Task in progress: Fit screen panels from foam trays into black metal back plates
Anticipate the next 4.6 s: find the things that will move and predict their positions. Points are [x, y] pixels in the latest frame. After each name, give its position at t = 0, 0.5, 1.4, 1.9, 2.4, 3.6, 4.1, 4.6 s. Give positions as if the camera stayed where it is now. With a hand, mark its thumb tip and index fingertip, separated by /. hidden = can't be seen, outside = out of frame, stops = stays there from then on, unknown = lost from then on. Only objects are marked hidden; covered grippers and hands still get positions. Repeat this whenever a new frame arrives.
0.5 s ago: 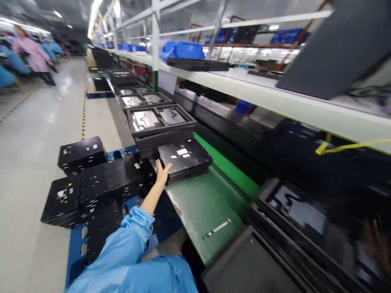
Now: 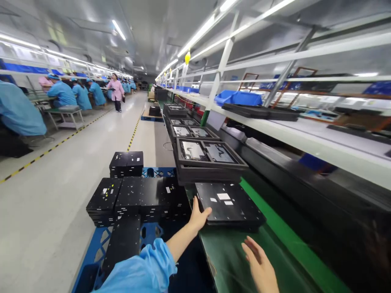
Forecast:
black metal plate with white labels: [225, 202] [222, 198] [229, 206] [226, 206] [226, 206] [226, 206] [225, 209] [223, 215]
left hand: [209, 209]/[194, 193] [226, 229]/[227, 201] [235, 234]/[238, 218] outside outside outside [265, 239]/[257, 210] [227, 235]/[242, 223]

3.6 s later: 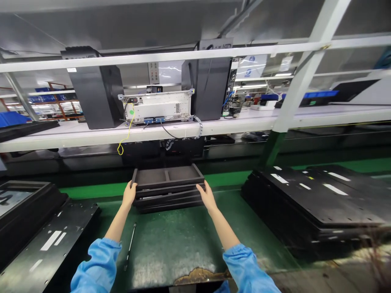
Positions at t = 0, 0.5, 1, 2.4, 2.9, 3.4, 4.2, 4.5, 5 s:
thin metal pry tool: [130, 246] [130, 246] [132, 236] [221, 289] [211, 289] [210, 286] [209, 283] stops
black metal plate with white labels: [50, 247] [52, 247] [58, 251] [178, 236] stops
left hand: [135, 183]/[134, 180] [93, 219]/[74, 212] [71, 260]/[75, 234] [178, 229]/[178, 217] [180, 217]/[180, 212] [180, 217]/[180, 212] [181, 219]/[181, 210] [190, 270]/[193, 239] [174, 260]/[187, 248]
right hand: [198, 184]/[203, 179] [196, 249]/[196, 241] [117, 258]/[122, 246] outside/[218, 290] outside unknown

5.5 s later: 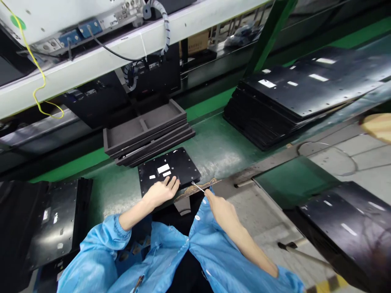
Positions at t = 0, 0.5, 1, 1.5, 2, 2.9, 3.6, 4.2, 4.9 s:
thin metal pry tool: [200, 189] [197, 188] [164, 184] [168, 189] [195, 185] hidden [147, 118] [151, 120] [169, 120]
black metal plate with white labels: [169, 173] [168, 164] [155, 159] [148, 161] [149, 164] [159, 174] [161, 172] stops
screen panel with flex cable: hidden [171, 175] [159, 180] [157, 179] [161, 183] hidden [154, 120] [155, 120] [156, 123]
left hand: [168, 186]/[179, 180] [152, 167]/[163, 160] [153, 159]/[160, 152] [148, 155]/[153, 149] [146, 154]/[151, 148] [164, 180]/[170, 175] [165, 179]/[169, 176] [166, 180]/[169, 177] [166, 179]/[170, 174]
right hand: [208, 197]/[206, 198] [205, 196]/[200, 195] [171, 191]/[165, 178] [169, 177]/[160, 176] [189, 167]/[181, 164] unknown

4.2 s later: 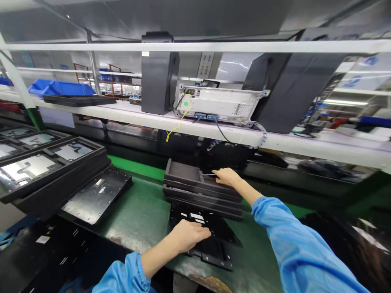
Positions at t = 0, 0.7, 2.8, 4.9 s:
thin metal pry tool: [210, 175] [229, 187] hidden hidden
black metal plate with white labels: [202, 225] [200, 220] [201, 226] [212, 232]
left hand: [204, 237]/[208, 237] [204, 236]/[210, 234] [202, 259]/[208, 256] [99, 223]/[107, 202]
right hand: [218, 178]/[214, 174] [234, 177]/[227, 172] unknown

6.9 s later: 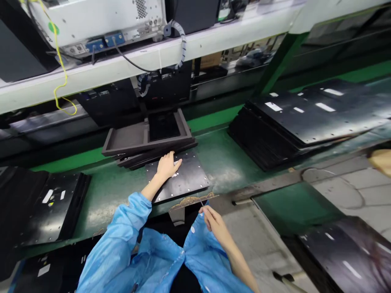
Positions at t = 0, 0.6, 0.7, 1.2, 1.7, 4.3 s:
black metal plate with white labels: [178, 176] [176, 182] [176, 182] [177, 182] [177, 183] [172, 188]
left hand: [181, 160]/[175, 154] [181, 165]/[176, 162] [181, 164]/[176, 162] [181, 165]/[176, 164] [187, 180]/[183, 165] [179, 210]/[178, 192]

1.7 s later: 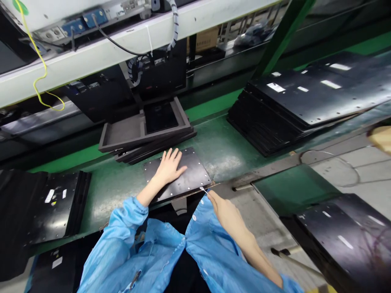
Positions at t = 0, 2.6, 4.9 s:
left hand: [186, 170]/[182, 156] [180, 200]/[178, 183] [81, 212]/[60, 212]

